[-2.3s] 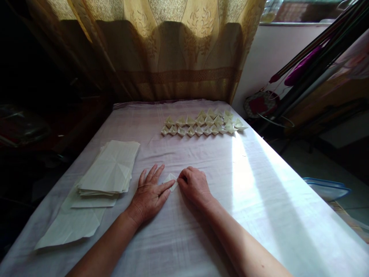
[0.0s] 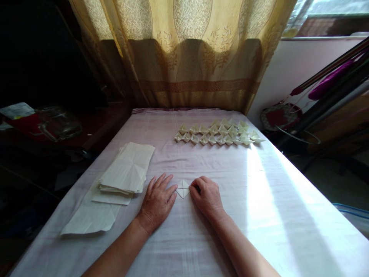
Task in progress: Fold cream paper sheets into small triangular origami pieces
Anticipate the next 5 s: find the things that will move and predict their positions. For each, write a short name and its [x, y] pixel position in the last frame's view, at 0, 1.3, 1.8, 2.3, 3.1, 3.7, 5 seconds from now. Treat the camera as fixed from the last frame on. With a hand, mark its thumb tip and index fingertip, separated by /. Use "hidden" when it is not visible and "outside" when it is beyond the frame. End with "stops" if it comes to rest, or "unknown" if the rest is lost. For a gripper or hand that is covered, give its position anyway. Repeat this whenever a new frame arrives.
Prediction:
left hand: [175, 193]/[178, 187] [100, 204]/[110, 188] unknown
right hand: [193, 186]/[192, 189] [189, 191]/[185, 187] [190, 194]/[186, 188] stops

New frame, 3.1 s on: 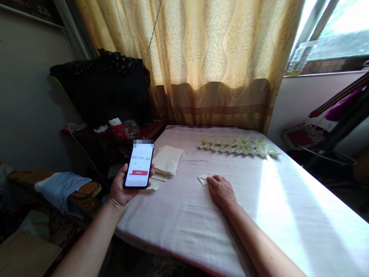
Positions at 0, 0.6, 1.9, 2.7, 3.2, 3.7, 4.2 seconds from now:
black smartphone: [139, 165] [115, 166] [92, 170] [94, 174] [139, 172] [174, 184] [176, 185]
left hand: [129, 165]/[146, 158] [107, 164]/[122, 156] [98, 176]/[90, 173] [98, 176]/[92, 172] [133, 166]/[148, 163] [169, 175]/[181, 177] [169, 176]/[179, 180]
right hand: [210, 182]/[206, 179] [210, 182]/[206, 179] [210, 182]/[207, 179] [210, 183]/[206, 180] [210, 182]/[204, 175] [188, 176]/[186, 163] [185, 186]/[182, 178]

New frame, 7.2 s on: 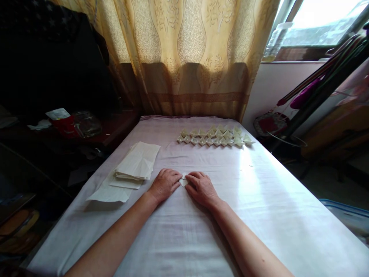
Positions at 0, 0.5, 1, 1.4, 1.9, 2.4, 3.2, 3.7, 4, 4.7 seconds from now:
small folded cream paper piece: [183, 181] [186, 178] [183, 181] [179, 188] [183, 184] [180, 190] [181, 186] stops
left hand: [179, 184]/[183, 178] [184, 182]/[183, 178] [180, 176]/[182, 177] [180, 180]/[183, 171] [178, 180]/[180, 174] [177, 191]/[179, 187] [178, 188]/[175, 191] stops
right hand: [187, 186]/[184, 178] [189, 181]/[184, 177] [187, 182]/[185, 175] [188, 182]/[180, 180] [189, 183]/[186, 185] [184, 191]/[180, 190] [185, 185]/[186, 191] stops

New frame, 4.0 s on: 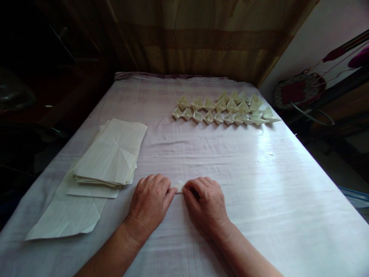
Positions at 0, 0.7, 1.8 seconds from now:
right hand: [186, 187]/[187, 192] [185, 187]/[186, 194] [188, 192]/[181, 183]

